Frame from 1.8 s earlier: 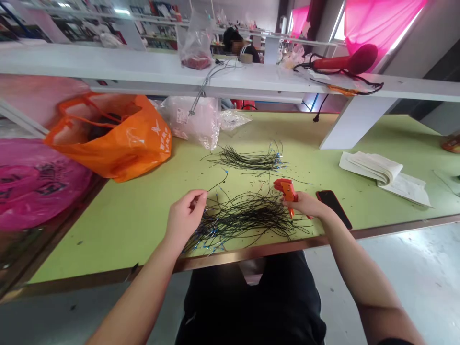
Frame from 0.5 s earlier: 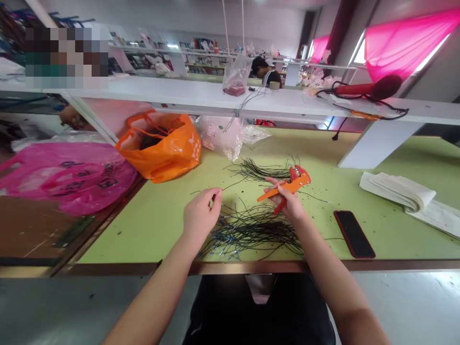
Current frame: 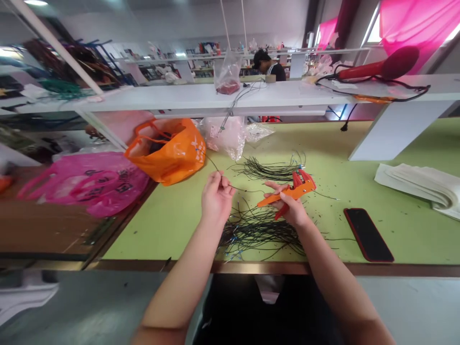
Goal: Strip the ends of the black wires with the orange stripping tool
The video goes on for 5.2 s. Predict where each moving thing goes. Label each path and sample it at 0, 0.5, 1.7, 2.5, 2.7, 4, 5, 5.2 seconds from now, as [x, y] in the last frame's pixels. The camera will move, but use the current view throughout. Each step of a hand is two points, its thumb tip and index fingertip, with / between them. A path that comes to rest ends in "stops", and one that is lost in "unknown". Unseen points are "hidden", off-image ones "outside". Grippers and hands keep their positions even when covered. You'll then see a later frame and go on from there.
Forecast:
orange wire stripping tool: [293, 191] [288, 194] [284, 192] [273, 201] [272, 201] [269, 200] [276, 196] [274, 197]
black wire with blue tip: [227, 185] [207, 189] [243, 203] [234, 206] [234, 206] [230, 204] [235, 227] [237, 231]
left hand: [223, 173]/[224, 178] [205, 183]/[202, 187] [265, 195]/[264, 197] [248, 191]/[249, 191] [248, 190]/[249, 191] [243, 185]/[248, 197] [252, 194]/[253, 199] [257, 197]/[259, 201]
right hand: [278, 194]/[276, 195] [277, 195]/[274, 195] [275, 201]/[271, 205] [265, 211]/[263, 220] [264, 208]/[264, 221] [273, 197]/[266, 217] [280, 196]/[265, 206] [277, 198]/[264, 206]

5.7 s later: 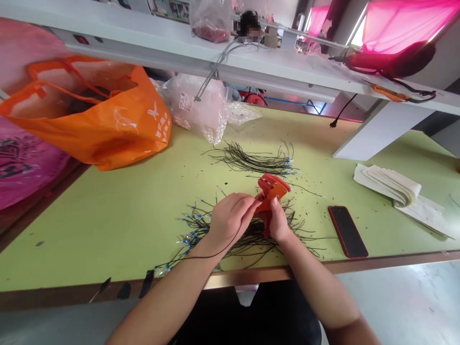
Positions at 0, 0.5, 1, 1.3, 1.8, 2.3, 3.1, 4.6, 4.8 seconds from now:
orange wire stripping tool: [270, 195] [273, 196] [272, 196] [274, 196] [276, 196] [276, 195] [277, 195] [319, 216] [324, 217]
black wire with blue tip: [224, 248] [223, 253] [222, 257] [220, 260] [220, 261] [221, 262] [221, 262] hidden hidden
left hand: [254, 204]/[258, 205] [253, 203]/[257, 202] [257, 205]/[262, 202] [258, 208]/[264, 206] [260, 209]/[264, 208] [260, 210]/[265, 208] [260, 211]/[265, 208] [224, 215]/[235, 219] [215, 224]/[232, 230]
right hand: [274, 198]/[258, 200] [274, 202]/[259, 200] [273, 202]/[257, 200] [277, 201]/[259, 201] [276, 201]/[262, 203] [276, 199]/[264, 202] [280, 196]/[264, 209] [301, 222]/[302, 217] [310, 221]/[308, 218]

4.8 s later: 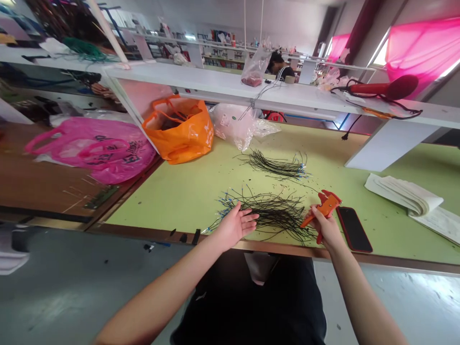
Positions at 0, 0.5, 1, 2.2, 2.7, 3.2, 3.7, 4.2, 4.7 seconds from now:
orange wire stripping tool: [326, 208] [320, 212] [333, 222] [301, 173] [296, 179] [290, 179] [297, 181] [291, 182] [277, 192]
black wire with blue tip: hidden hidden hidden [263, 115] [259, 183] [249, 190] [262, 190] [244, 176] [246, 174]
left hand: [241, 204]/[252, 211] [260, 176]/[261, 175] [271, 150]/[274, 151] [258, 115]/[264, 106] [249, 186]/[266, 179] [250, 194]/[260, 189] [272, 196]/[274, 191] [265, 178]/[265, 182] [253, 173]/[254, 181]
right hand: [313, 209]/[313, 210] [310, 211]/[307, 214] [322, 221]/[318, 223] [298, 170]/[297, 171] [287, 179]/[285, 173] [279, 182]/[278, 180] [282, 181]/[285, 182] [283, 185]/[279, 187] [278, 195]/[269, 204]

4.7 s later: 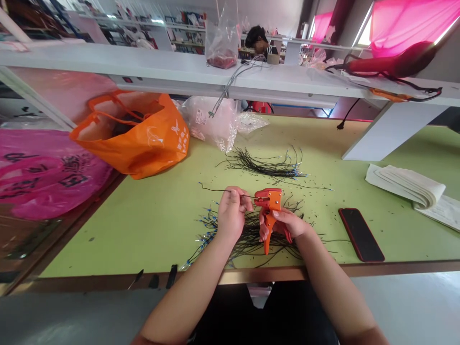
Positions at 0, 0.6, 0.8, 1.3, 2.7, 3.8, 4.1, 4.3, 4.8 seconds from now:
black wire with blue tip: [227, 191] [226, 194] [227, 194] [226, 193] [225, 194] [225, 205] [224, 203] stops
left hand: [237, 190]/[241, 196] [243, 192]/[246, 197] [243, 192]/[246, 198] [245, 191]/[246, 195] [246, 190]/[249, 193] [252, 193]/[253, 192] [249, 192]/[253, 192] [256, 196]/[259, 191] [276, 206]/[273, 214]
right hand: [273, 211]/[262, 222] [271, 210]/[262, 221] [271, 205]/[263, 218] [270, 205]/[263, 218] [276, 201]/[262, 213] [273, 203]/[262, 215] [270, 206]/[265, 218] [271, 206]/[265, 221] [280, 202]/[265, 229]

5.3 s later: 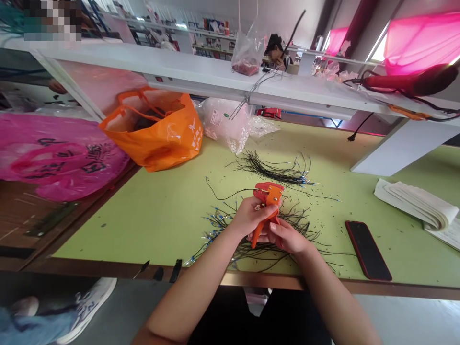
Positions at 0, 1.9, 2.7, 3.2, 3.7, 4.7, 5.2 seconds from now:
orange wire stripping tool: [268, 203] [280, 199] [299, 195] [289, 201] [285, 209] [280, 208] [278, 209]
black wire with blue tip: [230, 196] [225, 211] [227, 212] [222, 209] [235, 199] stops
left hand: [278, 206]/[279, 205] [266, 203]/[268, 201] [223, 240]/[223, 238] [244, 205]/[249, 205] [260, 199]/[263, 204] [256, 198]/[256, 200] [256, 197]/[256, 199]
right hand: [272, 225]/[256, 227] [282, 212]/[270, 218] [299, 208]/[283, 212] [293, 213]/[276, 220] [297, 217]/[278, 233] [287, 216]/[275, 233] [283, 216]/[273, 233]

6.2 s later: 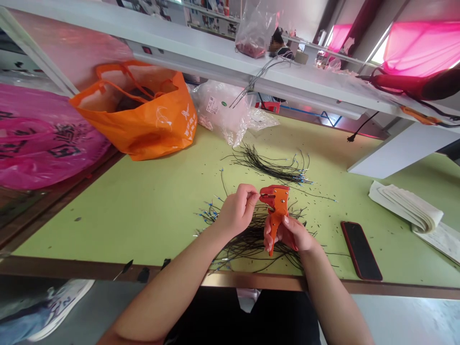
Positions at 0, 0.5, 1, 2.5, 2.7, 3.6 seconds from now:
orange wire stripping tool: [277, 207] [278, 206] [281, 204] [300, 201] [299, 199] [295, 198]
black wire with blue tip: [229, 196] [229, 197] [230, 195] [250, 190] [252, 194] [250, 207]
left hand: [256, 195]/[254, 196] [256, 194]/[254, 195] [258, 193]/[255, 198] [245, 190]/[246, 197] [248, 194]/[251, 200] [270, 213]/[274, 216]
right hand: [283, 217]/[269, 232] [281, 217]/[270, 232] [282, 213]/[275, 230] [304, 222]/[278, 217] [301, 218]/[278, 212] [295, 217]/[274, 209]

